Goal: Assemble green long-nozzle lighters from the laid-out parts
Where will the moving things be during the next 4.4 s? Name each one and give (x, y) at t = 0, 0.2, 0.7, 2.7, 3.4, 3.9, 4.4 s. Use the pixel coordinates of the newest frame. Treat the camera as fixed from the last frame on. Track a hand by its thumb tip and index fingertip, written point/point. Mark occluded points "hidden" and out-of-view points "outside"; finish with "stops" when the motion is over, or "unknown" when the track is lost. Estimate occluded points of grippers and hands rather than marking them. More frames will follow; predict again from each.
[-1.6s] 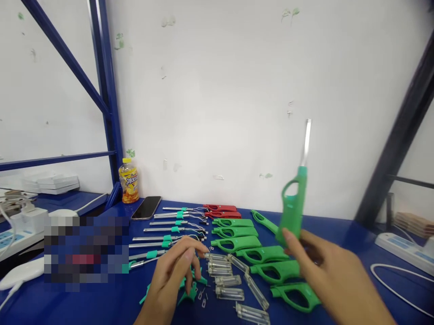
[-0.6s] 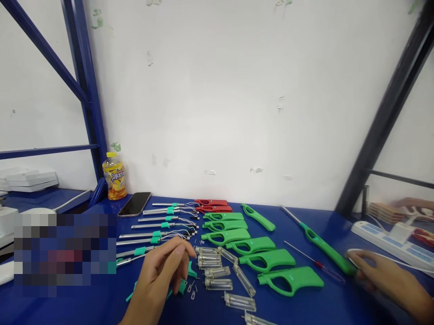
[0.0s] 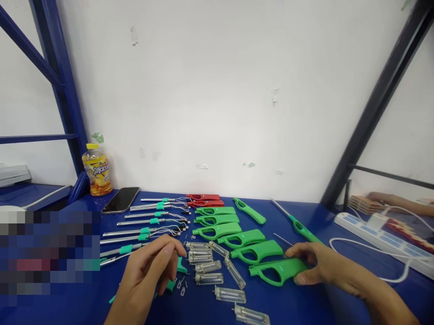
green lighter shell half (base): (281, 273) (282, 277) (276, 286) (232, 286) outside outside (199, 319)
green lighter shell half (cover): (281, 268) (282, 272) (276, 281) (289, 278) (274, 272) (295, 271) (276, 273)
left hand: (177, 241)/(184, 260) (175, 240)/(183, 260) (180, 242)/(186, 261) (201, 261)/(204, 259) (198, 292)/(203, 291) (164, 294)/(168, 296) (146, 309)/(152, 301)
right hand: (301, 284)/(287, 259) (304, 293)/(291, 269) (300, 297)/(290, 273) (309, 274)/(315, 289) (287, 276)/(294, 280) (291, 283)/(298, 283) (292, 280)/(294, 279)

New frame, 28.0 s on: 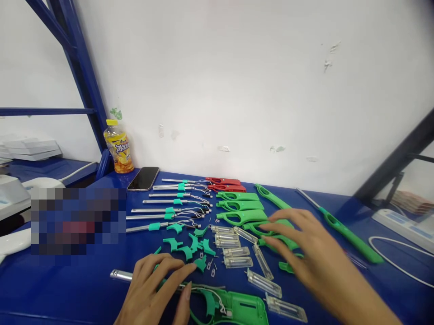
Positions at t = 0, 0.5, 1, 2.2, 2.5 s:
clear fuel cartridge: (246, 236) (245, 235) (244, 231) (244, 239) (233, 236)
right hand: (269, 236)/(262, 230) (247, 235)/(247, 234) (249, 231)/(244, 220) (243, 240)/(238, 238) (238, 245)/(238, 239)

